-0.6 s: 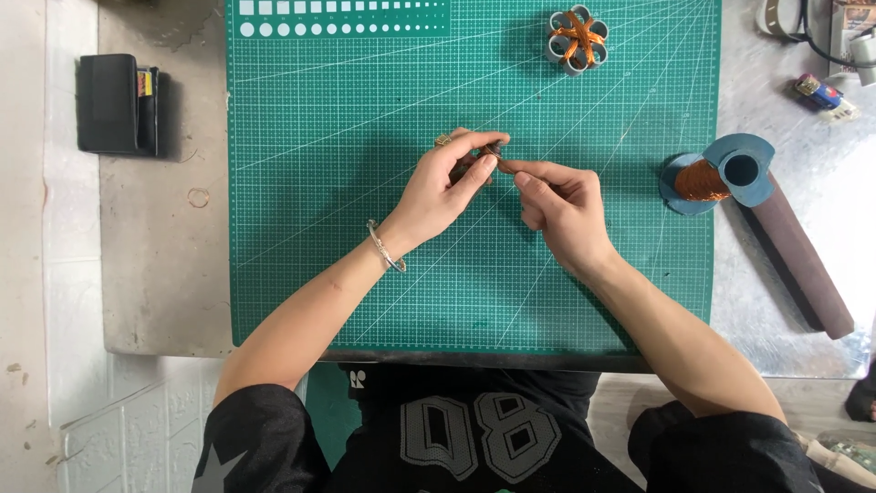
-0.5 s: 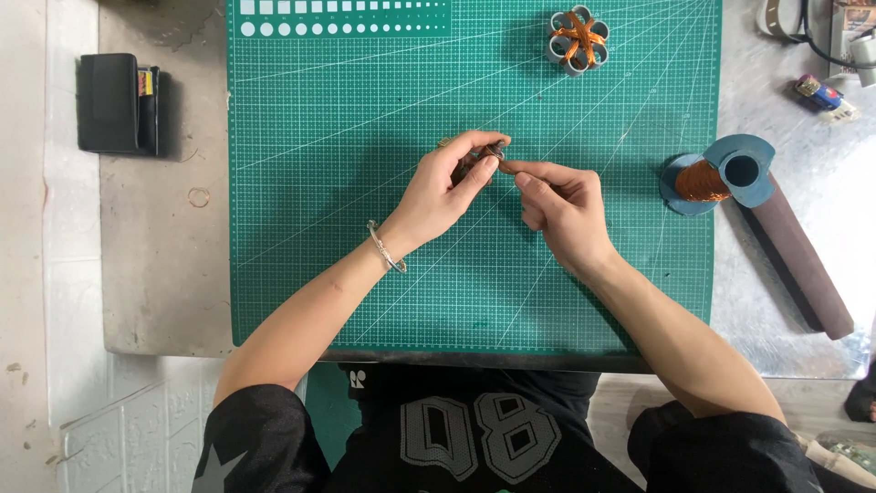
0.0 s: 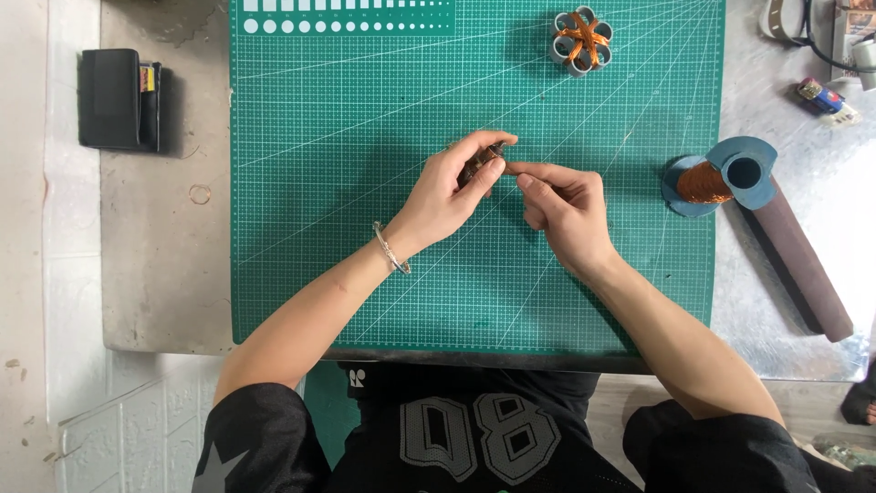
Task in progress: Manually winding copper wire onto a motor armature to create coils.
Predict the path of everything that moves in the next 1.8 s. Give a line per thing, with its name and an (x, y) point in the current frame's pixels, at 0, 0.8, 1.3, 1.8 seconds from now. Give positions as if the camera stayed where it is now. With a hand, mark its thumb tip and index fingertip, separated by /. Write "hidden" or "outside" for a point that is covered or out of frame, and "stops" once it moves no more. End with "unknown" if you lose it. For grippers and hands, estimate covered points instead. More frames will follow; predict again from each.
left hand: (500, 163)/(510, 139) (487, 162)/(508, 146) (479, 164)/(506, 154) (481, 163)/(505, 157)

